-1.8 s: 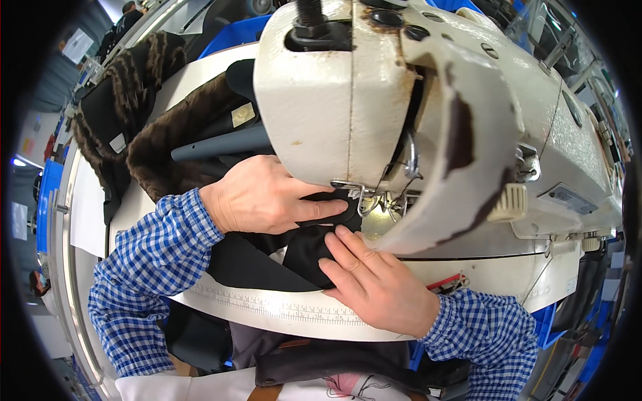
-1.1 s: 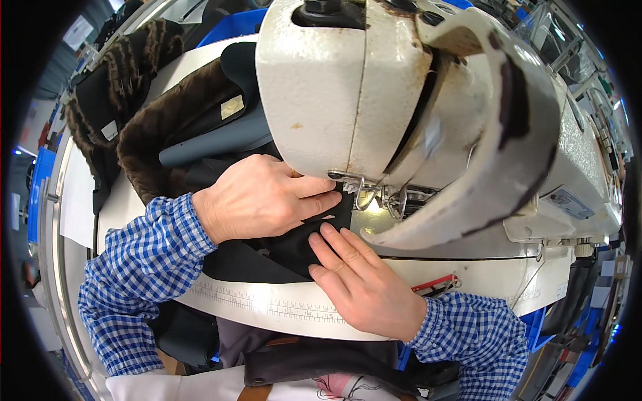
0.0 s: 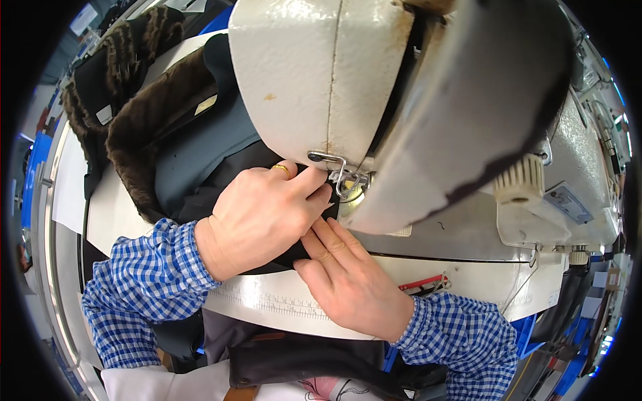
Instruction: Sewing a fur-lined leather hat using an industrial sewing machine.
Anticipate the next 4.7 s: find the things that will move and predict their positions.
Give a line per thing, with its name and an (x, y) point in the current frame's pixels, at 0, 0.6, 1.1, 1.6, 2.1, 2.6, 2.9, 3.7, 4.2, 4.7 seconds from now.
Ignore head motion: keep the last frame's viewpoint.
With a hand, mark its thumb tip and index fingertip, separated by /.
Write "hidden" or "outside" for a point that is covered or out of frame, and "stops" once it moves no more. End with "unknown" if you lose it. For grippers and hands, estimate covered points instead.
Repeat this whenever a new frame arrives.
black and gray fur-trimmed hat: (219, 155) (220, 160) (216, 192) (223, 194) (224, 200) (228, 210) (229, 199) (226, 189) (224, 196) (227, 186)
left hand: (302, 210)/(310, 192) (214, 220)/(235, 192) (259, 259)/(283, 227) (266, 272)/(298, 239) (276, 278)/(310, 251) (270, 287)/(293, 256) (279, 266)/(310, 246) (290, 268)/(313, 244) (290, 267)/(320, 241) (290, 269)/(324, 243)
right hand: (310, 278)/(311, 262) (278, 293)/(257, 282) (268, 321)/(251, 299) (301, 328)/(296, 314) (307, 330)/(300, 312) (307, 325)/(304, 310) (313, 318)/(307, 299) (322, 317)/(314, 292) stops

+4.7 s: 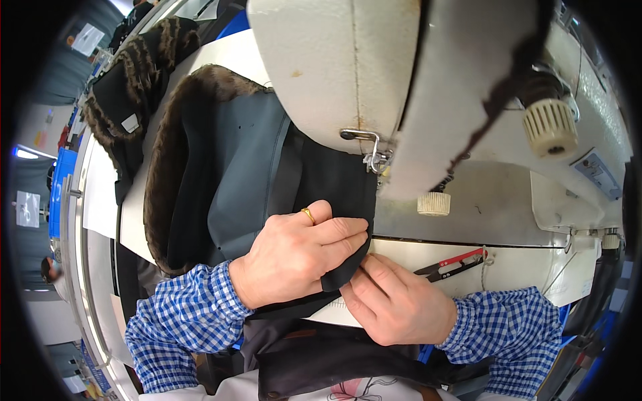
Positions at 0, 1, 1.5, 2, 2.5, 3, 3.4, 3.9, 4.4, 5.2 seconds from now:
black and gray fur-trimmed hat: (263, 182) (258, 163) (269, 181) (275, 184) (273, 175) (269, 161) (274, 152) (275, 160) (270, 165) (261, 145)
left hand: (329, 262)/(363, 234) (341, 220)/(364, 200) (322, 263)/(351, 239) (323, 267)/(358, 240) (335, 256)/(364, 230) (346, 227)/(364, 204) (339, 219)/(337, 209) (356, 214)/(362, 196) (337, 225)/(355, 208) (320, 197)/(332, 178)
right hand: (364, 306)/(354, 279) (370, 265)/(360, 248) (353, 318)/(343, 301) (360, 314)/(350, 292) (366, 306)/(356, 283) (374, 273)/(361, 254) (369, 277)/(352, 252) (370, 278)/(365, 255) (367, 281)/(362, 254) (357, 251)/(349, 229)

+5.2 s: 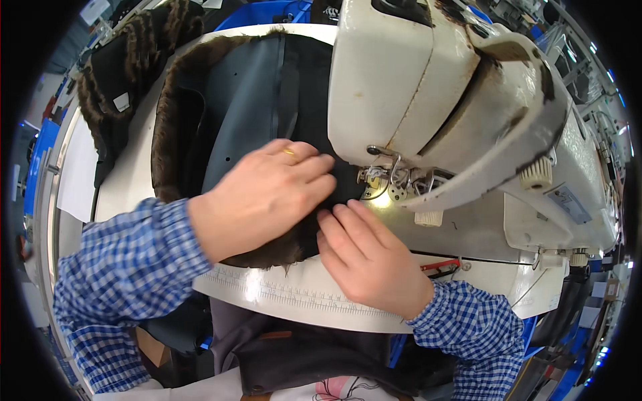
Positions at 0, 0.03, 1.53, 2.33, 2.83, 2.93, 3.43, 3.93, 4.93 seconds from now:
black and gray fur-trimmed hat: (256, 142) (255, 140) (251, 160) (244, 168) (245, 169) (247, 170) (240, 186) (233, 187) (243, 194)
left hand: (308, 201)/(322, 183) (294, 197)/(309, 176) (314, 201)/(347, 194) (318, 208)/(343, 192) (321, 214)/(346, 196) (325, 216)/(346, 196) (330, 215)/(338, 202) (332, 217)/(332, 207) (306, 242)/(329, 205)
right hand: (339, 257)/(335, 234) (335, 257)/(332, 236) (337, 269)/(353, 266) (334, 267)/(350, 261) (337, 268)/(344, 254) (333, 279)/(335, 253) (331, 288)/(325, 251) (332, 285)/(332, 250) (327, 286)/(321, 255)

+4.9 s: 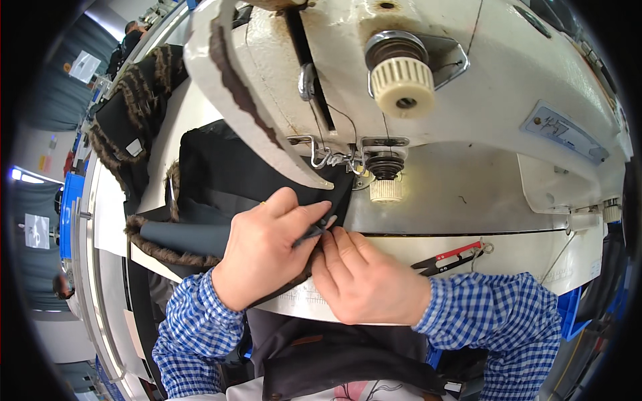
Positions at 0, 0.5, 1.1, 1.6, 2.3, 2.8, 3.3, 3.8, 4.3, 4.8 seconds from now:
black and gray fur-trimmed hat: (246, 206) (245, 207) (247, 205) (253, 203) (242, 217) (237, 217) (239, 212) (240, 207) (237, 212) (247, 207)
left hand: (311, 241)/(325, 202) (322, 250)/(338, 213) (325, 248)/(337, 215) (332, 237)/(345, 206) (317, 223)/(317, 212) (304, 220)/(311, 205) (315, 227)/(321, 206) (324, 235)/(329, 213) (322, 234)/(320, 211) (328, 230)/(327, 212)
right hand: (340, 282)/(329, 252) (356, 292)/(348, 265) (355, 287)/(352, 260) (357, 278)/(354, 251) (372, 249)/(355, 234) (328, 213)/(321, 230) (330, 242)/(322, 236) (332, 243)/(326, 241) (343, 228)/(339, 233) (349, 233)/(343, 230)

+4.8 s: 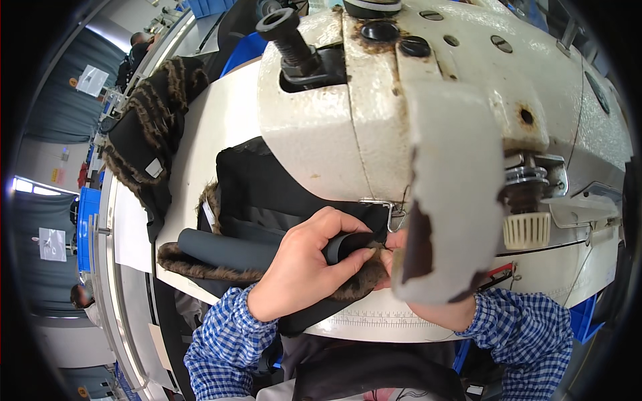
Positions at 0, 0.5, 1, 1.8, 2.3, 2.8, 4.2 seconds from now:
left hand: (364, 252)/(362, 235) (358, 252)/(367, 237) (364, 235)/(366, 223) (371, 264)/(390, 229) (369, 250)/(382, 225) (359, 249)/(370, 235) (374, 259)/(383, 234)
right hand: (385, 256)/(378, 252) (383, 257)/(376, 252) (400, 269)/(388, 246) (411, 285)/(400, 261) (404, 277)/(396, 253) (389, 284)/(386, 259) (392, 277)/(391, 259)

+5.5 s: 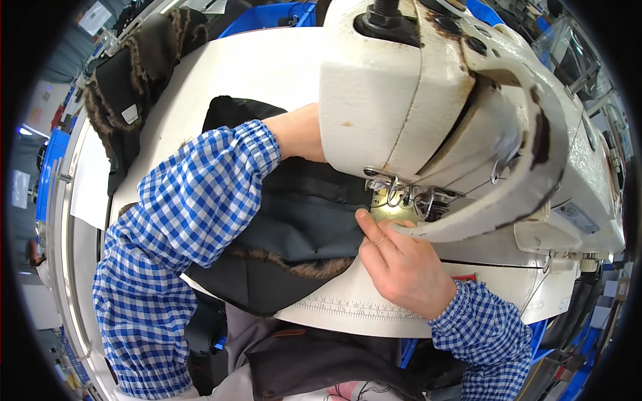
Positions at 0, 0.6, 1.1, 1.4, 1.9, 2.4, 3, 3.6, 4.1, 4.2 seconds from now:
black and gray fur-trimmed hat: (276, 206) (282, 201) (283, 195) (286, 192) (252, 184) (253, 185) (239, 194) (220, 199) (182, 196) (168, 190)
left hand: (359, 148)/(369, 131) (366, 141)/(365, 128) (364, 142)/(364, 126) (360, 142)/(371, 121) (306, 250)/(346, 222) (324, 199)/(325, 189) (319, 224)/(344, 214) (305, 227)/(340, 215) (295, 222)/(335, 209) (290, 225)/(330, 209)
right hand: (375, 260)/(374, 244) (381, 239)/(389, 240) (392, 241)/(394, 242) (381, 244)/(374, 234) (393, 227)/(395, 208) (386, 227)/(384, 203) (368, 259)/(365, 236) (372, 250)/(370, 221) (362, 262)/(356, 235) (358, 264)/(352, 236)

